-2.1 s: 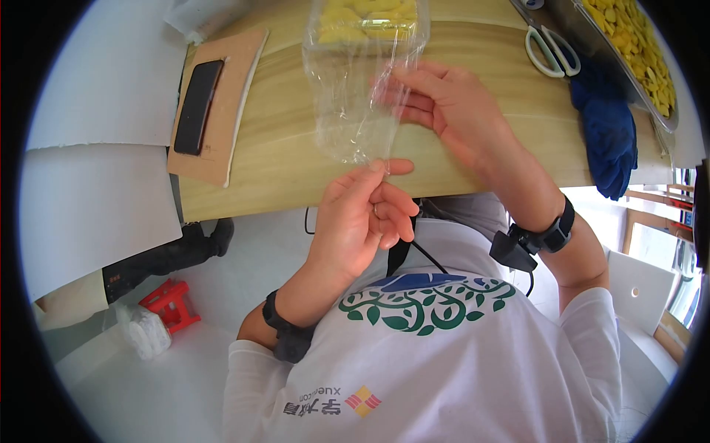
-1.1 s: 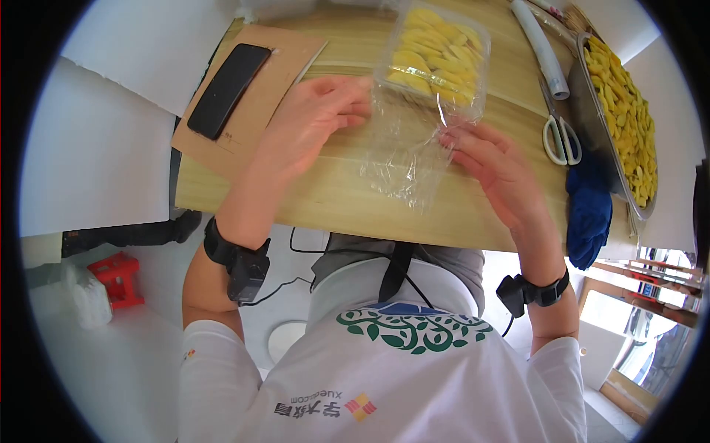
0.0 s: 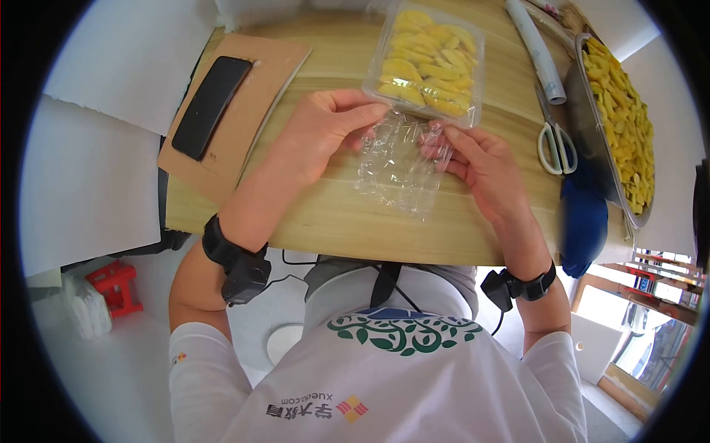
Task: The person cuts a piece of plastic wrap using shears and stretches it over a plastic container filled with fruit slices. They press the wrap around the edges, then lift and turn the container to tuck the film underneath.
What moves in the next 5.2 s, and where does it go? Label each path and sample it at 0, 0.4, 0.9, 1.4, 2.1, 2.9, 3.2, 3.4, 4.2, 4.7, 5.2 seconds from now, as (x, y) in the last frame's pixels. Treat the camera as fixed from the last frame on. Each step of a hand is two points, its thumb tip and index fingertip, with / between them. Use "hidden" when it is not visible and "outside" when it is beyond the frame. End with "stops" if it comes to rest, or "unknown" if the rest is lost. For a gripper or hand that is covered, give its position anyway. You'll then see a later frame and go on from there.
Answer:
sheet of clear plastic wrap: (414, 120) (415, 120) (417, 116) (416, 112) (418, 108) (416, 100) (419, 98) (418, 97) (415, 94) (420, 89) (423, 85)
left hand: (386, 113)/(394, 110) (388, 115)/(392, 117) (380, 106)/(381, 110) (381, 105)/(378, 103) (388, 104)/(369, 100) (380, 91)/(394, 45) (381, 93)/(396, 44) (384, 96)/(395, 42) (402, 99)/(392, 30) (401, 100)/(392, 29) (403, 99)/(395, 25)
right hand: (455, 130)/(436, 127) (459, 136)/(454, 136) (459, 133)/(458, 131) (455, 125)/(455, 123) (454, 122)/(461, 121) (459, 116)/(460, 59) (459, 116)/(459, 61) (458, 118)/(461, 60) (435, 103)/(433, 54) (438, 108)/(435, 54) (505, 82)/(500, 80)

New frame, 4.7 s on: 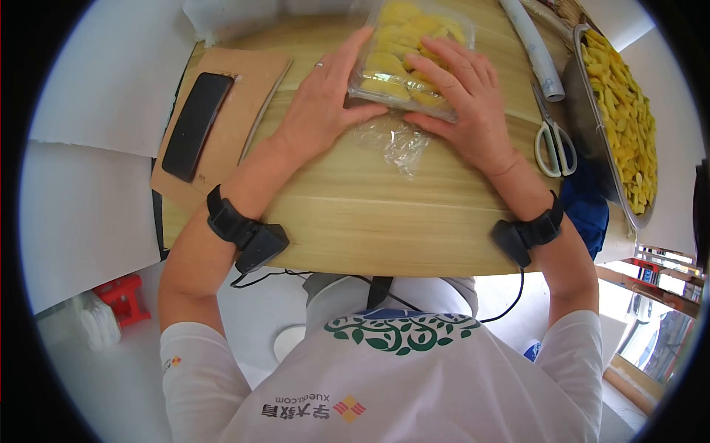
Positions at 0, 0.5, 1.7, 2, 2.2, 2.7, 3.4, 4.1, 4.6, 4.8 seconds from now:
clear plastic container of yellow fruit slices: (414, 55) (415, 56) (412, 66) (407, 65) (408, 65) (407, 64) (466, 35) (505, 18) (473, 24) (459, 24)
sheet of clear plastic wrap: (405, 99) (408, 93) (407, 103) (402, 104) (403, 105) (403, 104) (447, 85) (461, 34) (435, 31) (425, 31)
left hand: (387, 110)/(371, 35) (388, 109)/(375, 31) (389, 126)/(369, 39) (385, 123)/(353, 32) (382, 122)/(348, 30) (387, 122)/(356, 30) (411, 97)/outside (343, 14)/(378, 51) (354, 36)/(374, 66) (344, 34)/(364, 63)
right hand: (426, 116)/(418, 61) (497, 85)/(493, 81) (462, 48)/(448, 86) (459, 47)/(440, 79) (459, 46)/(439, 72) (456, 35)/(413, 47) (551, 30)/(488, 13) (597, 34)/outside (555, 35)/(506, 5) (544, 29)/(494, 2)

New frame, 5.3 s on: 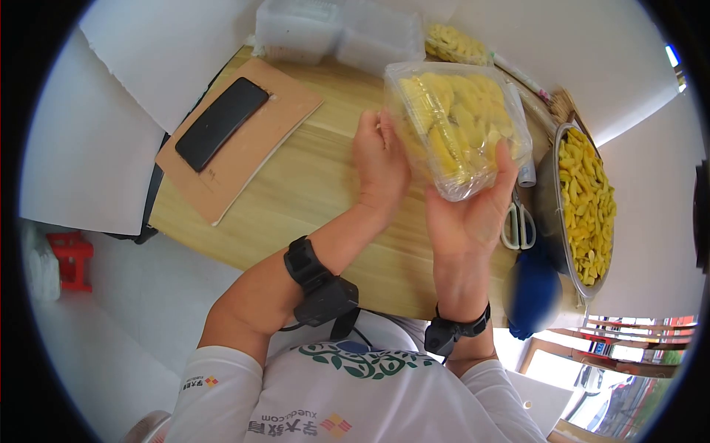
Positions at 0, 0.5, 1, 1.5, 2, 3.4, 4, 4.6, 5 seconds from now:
clear plastic container of yellow fruit slices: (456, 127) (441, 130) (432, 127) (431, 123) (432, 123) (458, 118) (426, 128) (433, 134) (441, 124)
sheet of clear plastic wrap: (443, 127) (431, 130) (422, 128) (422, 125) (423, 124) (450, 118) (417, 129) (425, 134) (433, 125)
left hand: (392, 109)/(396, 130) (403, 114)/(402, 116) (405, 115)/(410, 101) (412, 110)/(419, 100) (408, 119)/(411, 108) (391, 101)/(385, 94) (328, 74)/(358, 71) (354, 85)/(380, 92) (371, 103)/(388, 96)

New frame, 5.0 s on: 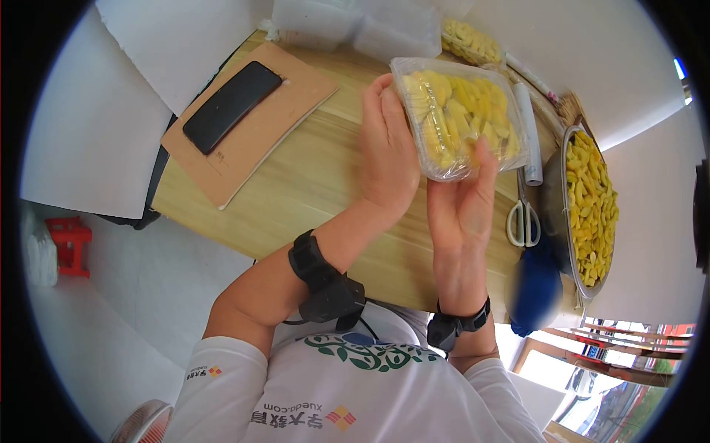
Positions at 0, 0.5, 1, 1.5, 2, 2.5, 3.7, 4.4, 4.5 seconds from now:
clear plastic container of yellow fruit slices: (459, 117) (450, 122) (470, 116) (467, 122) (464, 132) (465, 177) (432, 177) (454, 112) (455, 112)
sheet of clear plastic wrap: (451, 117) (443, 122) (463, 115) (459, 122) (458, 132) (464, 177) (419, 171) (439, 109) (439, 108)
left hand: (392, 92)/(408, 86) (379, 70)/(399, 81) (386, 69)/(393, 59) (399, 85)/(429, 79) (412, 97)/(428, 96) (402, 77)/(445, 131) (389, 146)/(394, 142) (416, 100)/(410, 97) (421, 103)/(417, 98)
right hand: (490, 139)/(480, 117) (487, 146)/(476, 122) (513, 138)/(490, 117) (496, 147)/(487, 123) (493, 157)/(479, 133) (509, 200)/(477, 175) (522, 147)/(461, 142) (509, 157)/(469, 134) (511, 154)/(470, 130)

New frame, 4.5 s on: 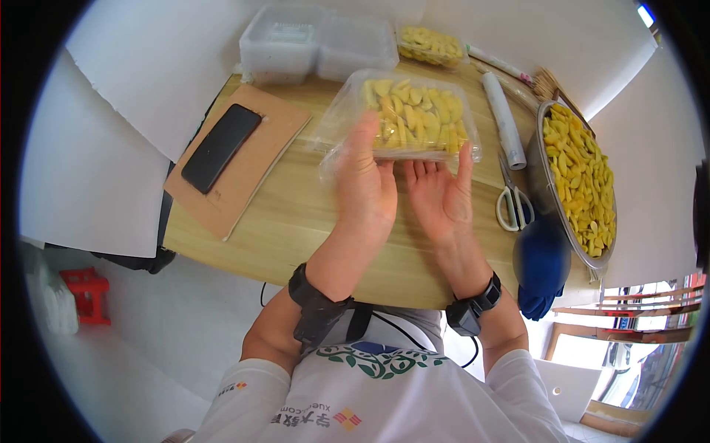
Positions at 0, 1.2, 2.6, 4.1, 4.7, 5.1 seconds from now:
clear plastic container of yellow fruit slices: (413, 116) (460, 118) (479, 114) stops
sheet of clear plastic wrap: (397, 116) (430, 125) (434, 122) (424, 128) (424, 129) (443, 126)
left hand: (373, 117)/(375, 112) (365, 128)/(373, 133) (330, 113)/(342, 135) (366, 200)/(355, 193) (351, 207)/(339, 206) (357, 230)/(360, 226)
right hand: (475, 143)/(436, 130) (498, 127)/(471, 112) (514, 127)/(487, 112) (513, 125)/(489, 109) (512, 122)/(489, 108) (517, 121)/(486, 110)

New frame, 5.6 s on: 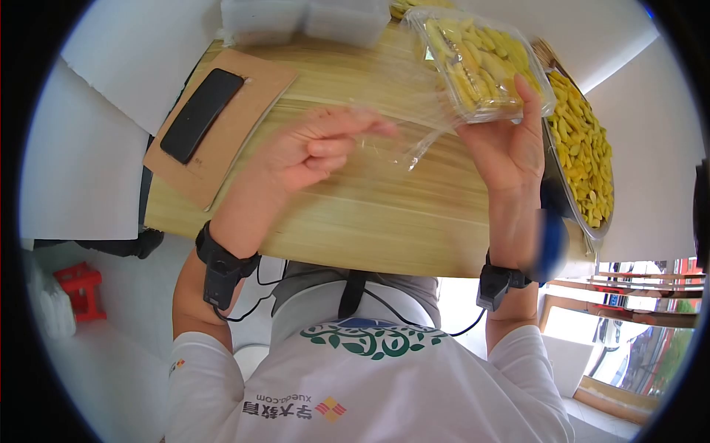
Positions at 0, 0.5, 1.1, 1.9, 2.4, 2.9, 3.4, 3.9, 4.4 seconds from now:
clear plastic container of yellow fruit slices: (483, 65) (478, 68) (469, 70) (467, 71) (459, 68) (461, 70) (464, 73) (460, 70) (458, 73)
sheet of clear plastic wrap: (438, 82) (424, 74) (417, 72) (414, 74) (406, 71) (420, 67) (431, 69) (437, 70) (440, 75)
left hand: (365, 114)/(384, 127) (343, 104)/(344, 93) (357, 118)/(308, 41) (346, 109)/(312, 42) (379, 118)/(344, 108) (394, 100)/(343, 118) (405, 99)/(365, 126) (395, 98)/(380, 110) (394, 110)/(386, 106)
right hand: (526, 80)/(492, 60) (517, 81)/(487, 65) (504, 81)/(478, 69) (502, 81)/(476, 69) (492, 80)/(466, 69) (500, 84)/(469, 71) (508, 89)/(470, 74) (505, 88)/(468, 74) (502, 88)/(465, 78)

